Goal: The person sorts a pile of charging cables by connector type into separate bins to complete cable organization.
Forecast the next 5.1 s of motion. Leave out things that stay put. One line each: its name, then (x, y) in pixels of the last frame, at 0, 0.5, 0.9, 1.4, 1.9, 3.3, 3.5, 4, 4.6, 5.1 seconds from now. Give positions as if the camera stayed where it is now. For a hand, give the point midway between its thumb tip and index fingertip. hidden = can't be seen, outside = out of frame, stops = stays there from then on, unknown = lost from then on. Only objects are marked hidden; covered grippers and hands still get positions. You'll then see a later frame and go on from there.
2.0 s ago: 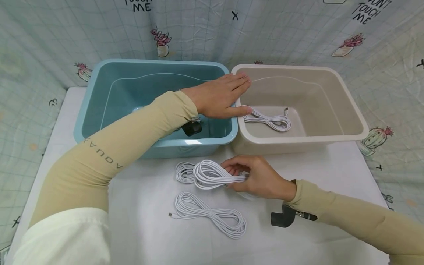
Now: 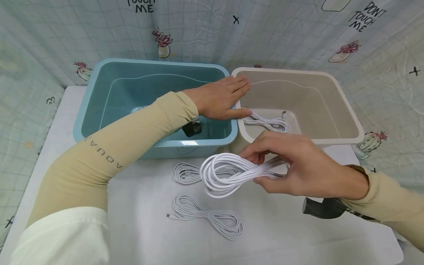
coiled white charging cable: (253, 172) (270, 145) (283, 121) (294, 102) (298, 95) (294, 92) (294, 92) (294, 91) (271, 118) (271, 118)
right hand: (249, 172) (272, 144) (289, 121) (295, 103) (296, 94) (290, 91) (291, 91) (291, 90) (292, 85) (293, 81)

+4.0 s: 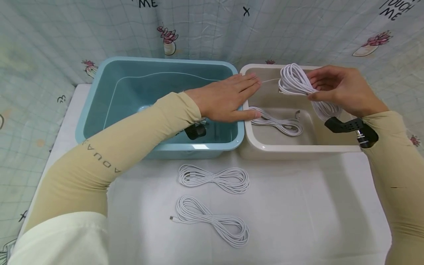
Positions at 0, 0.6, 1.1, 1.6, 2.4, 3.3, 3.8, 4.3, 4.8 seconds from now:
coiled white charging cable: (310, 90) (284, 120) stops
right hand: (307, 88) (309, 83) (310, 78) (313, 78) (284, 122) (234, 200) (216, 207) (208, 214) (205, 218)

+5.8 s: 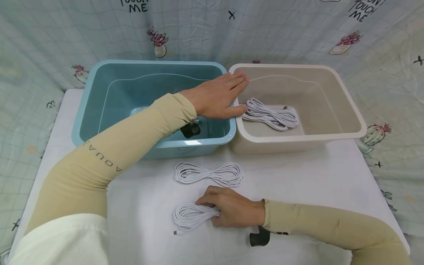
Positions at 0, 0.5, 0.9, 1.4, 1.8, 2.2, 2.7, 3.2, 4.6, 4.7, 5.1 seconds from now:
coiled white charging cable: (213, 211) (219, 209) (224, 202) (235, 194) (242, 185) (247, 176) (258, 165) (275, 140) (299, 98) (299, 96) (295, 93)
right hand: (203, 212) (209, 210) (217, 204) (227, 194) (235, 184) (239, 176) (251, 163) (271, 138) (294, 94) (294, 93) (290, 90)

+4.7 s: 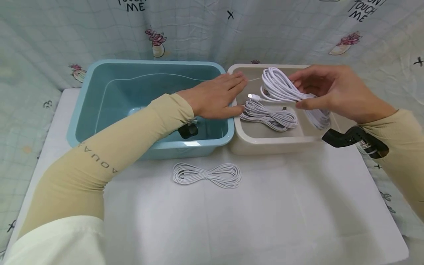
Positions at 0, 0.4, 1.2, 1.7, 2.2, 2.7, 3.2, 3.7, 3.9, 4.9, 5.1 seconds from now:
coiled white charging cable: (298, 96) (294, 93) (291, 87) (292, 87) (285, 90) (268, 113) stops
right hand: (293, 93) (289, 90) (287, 84) (288, 83) (287, 84) (288, 79) (291, 76) (288, 80) (285, 86) (239, 160) (228, 176)

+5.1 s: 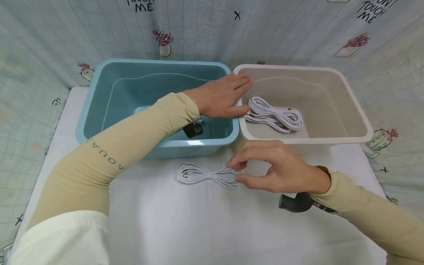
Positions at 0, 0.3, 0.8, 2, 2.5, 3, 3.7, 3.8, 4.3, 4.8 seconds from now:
coiled white charging cable: (211, 174) (211, 174) (211, 174) (208, 176) (211, 186) (219, 191) (233, 189) (235, 187) (250, 176) (270, 146)
right hand: (232, 176) (218, 188) (205, 184) (200, 177) (202, 187) (210, 193) (225, 191) (228, 190) (244, 178) (268, 148)

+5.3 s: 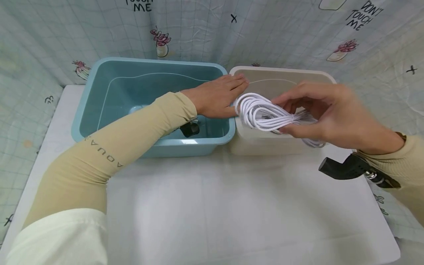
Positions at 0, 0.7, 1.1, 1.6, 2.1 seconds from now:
coiled white charging cable: (282, 120) (294, 92) (289, 88) (285, 89) (285, 92)
right hand: (281, 120) (288, 91) (284, 85) (279, 87) (279, 90)

